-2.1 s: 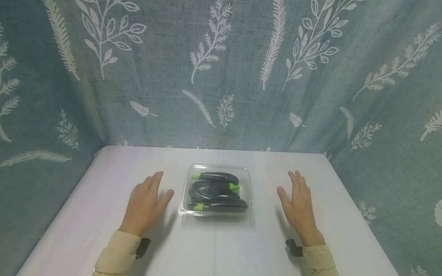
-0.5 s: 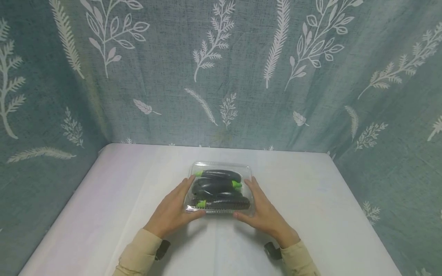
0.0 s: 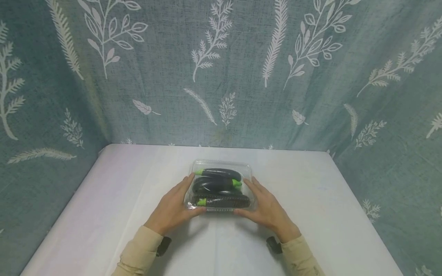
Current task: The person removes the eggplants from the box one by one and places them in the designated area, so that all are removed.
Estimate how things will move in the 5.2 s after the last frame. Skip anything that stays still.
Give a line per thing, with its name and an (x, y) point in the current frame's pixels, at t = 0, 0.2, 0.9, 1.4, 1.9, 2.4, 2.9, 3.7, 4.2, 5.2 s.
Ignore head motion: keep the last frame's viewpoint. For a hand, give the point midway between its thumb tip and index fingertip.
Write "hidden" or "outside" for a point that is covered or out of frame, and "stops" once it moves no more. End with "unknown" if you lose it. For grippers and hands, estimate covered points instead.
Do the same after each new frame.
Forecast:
clear plastic clamshell box: (220, 186) (220, 186) (220, 185) (219, 185) (218, 184) (219, 181) (219, 179) (219, 175) (218, 171) (219, 167)
left hand: (194, 191) (194, 190) (195, 187) (191, 187) (186, 185) (182, 170) (182, 160) (183, 156) (185, 151) (186, 145)
right hand: (234, 194) (234, 194) (238, 194) (240, 191) (243, 186) (250, 171) (250, 164) (248, 159) (245, 155) (242, 150)

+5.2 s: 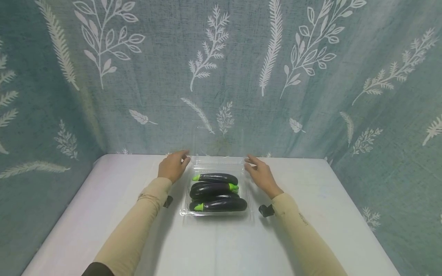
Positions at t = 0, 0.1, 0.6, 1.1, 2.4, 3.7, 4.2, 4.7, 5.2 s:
dark purple eggplant: (221, 205) (221, 205) (221, 205) (221, 205) (221, 205) (222, 207) (221, 206) (226, 195) (243, 180)
left hand: (184, 154) (184, 154) (182, 157) (169, 166) (183, 193) (188, 197) stops
right hand: (241, 159) (241, 159) (247, 160) (258, 161) (250, 161) (216, 203) (217, 201) (222, 193) (240, 181)

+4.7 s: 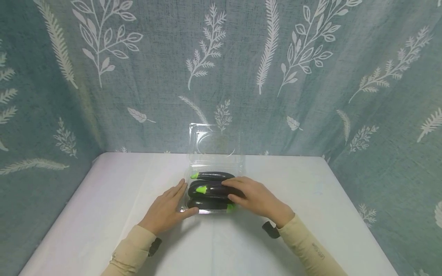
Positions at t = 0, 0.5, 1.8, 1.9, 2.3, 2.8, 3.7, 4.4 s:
dark purple eggplant: (222, 191) (240, 177) (275, 173) (276, 174) (274, 179) (275, 179) (278, 182) (278, 182)
right hand: (220, 190) (237, 178) (272, 172) (272, 173) (270, 178) (270, 178) (242, 165) (210, 167)

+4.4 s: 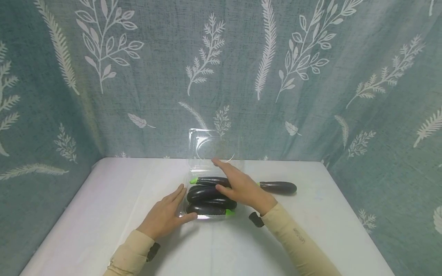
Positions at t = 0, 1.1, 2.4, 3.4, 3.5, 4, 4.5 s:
dark purple eggplant: (210, 192) (210, 193) (211, 192) (218, 184) (220, 182) (234, 179) (250, 182)
right hand: (209, 172) (199, 188) (201, 191) (211, 181) (213, 180) (227, 178) (243, 180)

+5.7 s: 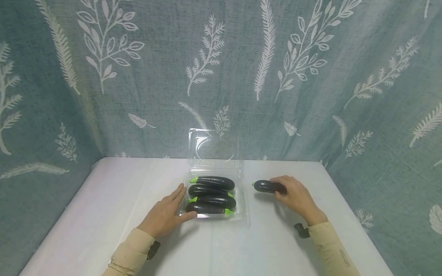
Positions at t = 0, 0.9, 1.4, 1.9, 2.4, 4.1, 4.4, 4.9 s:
right hand: (268, 187) (269, 193) (268, 191) (264, 183) (254, 176) (208, 174) (207, 176) (208, 179)

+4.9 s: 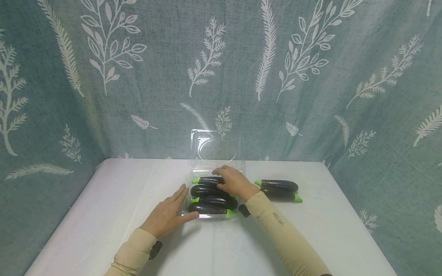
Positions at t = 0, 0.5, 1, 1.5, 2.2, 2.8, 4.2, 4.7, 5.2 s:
dark purple eggplant: (215, 181) (216, 181) (216, 181) (216, 178) (219, 173) (227, 166) (261, 171) (272, 179) (280, 188)
right hand: (210, 179) (209, 181) (209, 181) (210, 178) (215, 173) (223, 166) (257, 172) (268, 179) (277, 189)

